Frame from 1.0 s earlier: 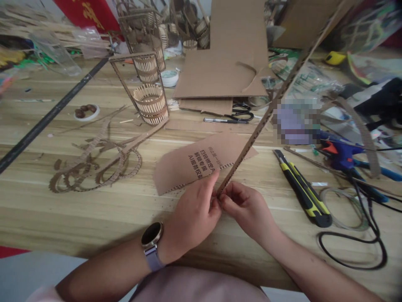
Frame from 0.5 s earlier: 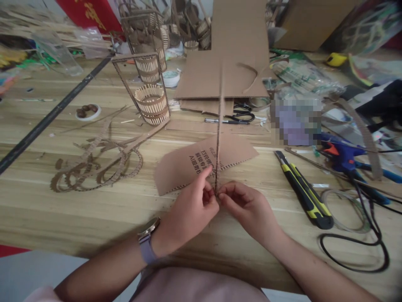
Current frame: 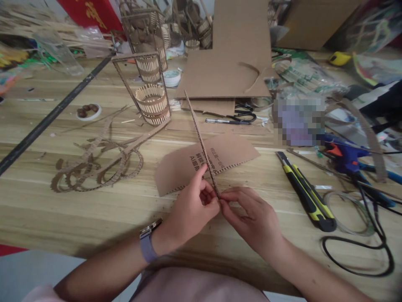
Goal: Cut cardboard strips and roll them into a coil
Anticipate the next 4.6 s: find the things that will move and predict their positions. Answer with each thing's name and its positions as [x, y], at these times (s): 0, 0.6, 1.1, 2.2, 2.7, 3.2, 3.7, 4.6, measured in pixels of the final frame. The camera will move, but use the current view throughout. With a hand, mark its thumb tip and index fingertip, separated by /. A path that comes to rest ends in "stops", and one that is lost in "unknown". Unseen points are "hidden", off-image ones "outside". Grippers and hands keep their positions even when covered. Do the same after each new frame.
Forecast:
thin corrugated cardboard strip: [203, 147] [228, 150] [229, 154] [231, 164] [230, 161] [221, 164] [233, 159] [227, 170]
left hand: [217, 201]/[208, 164] [214, 213]/[229, 176] [224, 203]/[216, 209] [231, 221]/[218, 222] [222, 206]/[218, 220] [221, 205]/[217, 216] [222, 203]/[218, 212] [219, 202]/[217, 214]
right hand: [225, 198]/[221, 203] [230, 208]/[229, 216] [230, 202]/[228, 209] [240, 215]/[240, 225] [231, 206]/[232, 212] [243, 200]/[245, 206] [253, 195]/[259, 205] [241, 192]/[240, 197]

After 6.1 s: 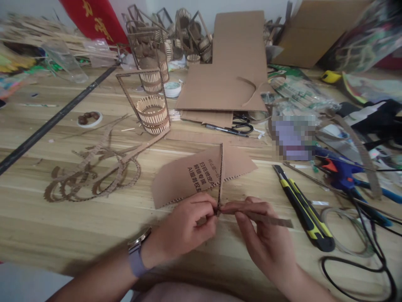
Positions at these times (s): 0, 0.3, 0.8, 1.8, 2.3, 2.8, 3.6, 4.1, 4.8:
thin corrugated cardboard strip: [220, 189] [218, 191] [219, 194] [218, 199] [219, 201] [217, 205] [217, 208] [215, 211] [215, 211]
right hand: [239, 210]/[231, 209] [230, 217]/[228, 217] [237, 212]/[233, 214] [230, 218]/[225, 219] [230, 221]/[230, 223] [235, 218]/[235, 223] [227, 221]/[227, 223] [236, 215]/[229, 215] [231, 218]/[229, 218]

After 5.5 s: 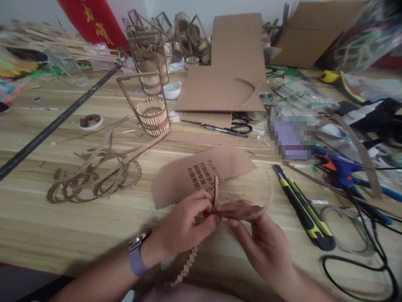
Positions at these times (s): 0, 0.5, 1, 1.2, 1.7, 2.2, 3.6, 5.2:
thin corrugated cardboard strip: [215, 210] [218, 215] [219, 214] [213, 215] [216, 214] [216, 214] [222, 217] [218, 237]
left hand: [219, 217]/[209, 226] [221, 224]/[209, 229] [217, 222]/[205, 231] [220, 221]/[207, 226] [218, 223]/[206, 228] [217, 223]/[206, 230] [225, 215]/[214, 233] [219, 251]/[220, 236]
right hand: [228, 220]/[225, 214] [237, 214]/[236, 217] [236, 211]/[230, 213] [231, 218]/[226, 217] [232, 212]/[226, 214] [234, 212]/[227, 214] [229, 208]/[230, 211] [203, 277]/[195, 257]

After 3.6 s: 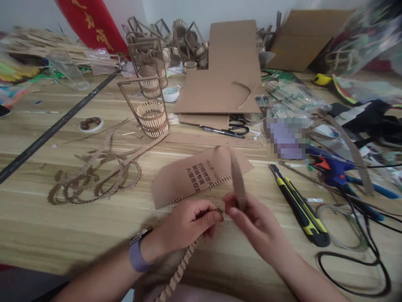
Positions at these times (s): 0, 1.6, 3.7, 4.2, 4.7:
thin corrugated cardboard strip: [220, 215] [216, 234] hidden hidden hidden
left hand: [223, 212]/[213, 231] [217, 247]/[218, 233] [193, 231]/[200, 224] [187, 190]/[185, 170] [192, 177]/[195, 152]
right hand: [227, 206]/[228, 209] [202, 273]/[194, 254] unknown

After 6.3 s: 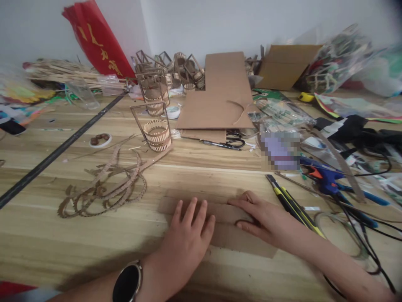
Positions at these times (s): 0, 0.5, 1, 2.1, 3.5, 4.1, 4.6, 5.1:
left hand: [213, 240]/[214, 218] [200, 223]/[210, 214] [199, 224]/[203, 207] [205, 235]/[209, 215] [206, 235]/[210, 217] [206, 237]/[210, 216] [202, 237]/[212, 215] [206, 235]/[213, 215]
right hand: [239, 221]/[227, 204] [259, 233]/[255, 210] [264, 229]/[253, 206] [266, 222]/[261, 202] unknown

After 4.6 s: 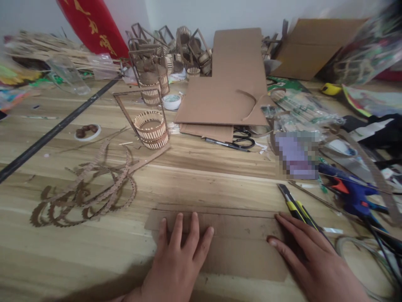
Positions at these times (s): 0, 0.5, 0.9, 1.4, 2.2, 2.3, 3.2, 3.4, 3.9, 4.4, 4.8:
black and clear pen: [227, 143] [227, 143] [227, 143] [227, 143] [220, 144] [221, 146] [219, 195] [202, 192] [236, 245] [241, 246] [242, 246]
left hand: [197, 252]/[211, 229] [203, 253]/[211, 229] [204, 252]/[211, 228] [201, 252]/[210, 228] [204, 245]/[210, 226] [204, 245]/[211, 226] [210, 241]/[216, 220] [214, 242]/[214, 220] [210, 237]/[214, 219] stops
right hand: [274, 241]/[274, 217] [276, 243]/[274, 219] [275, 242]/[273, 219] [274, 242]/[271, 217] [235, 150]/[234, 150] [235, 153]/[235, 153] [197, 205]/[197, 204] [184, 204]/[185, 206] [229, 225]/[222, 222] [232, 233]/[228, 231] [233, 234]/[228, 232]

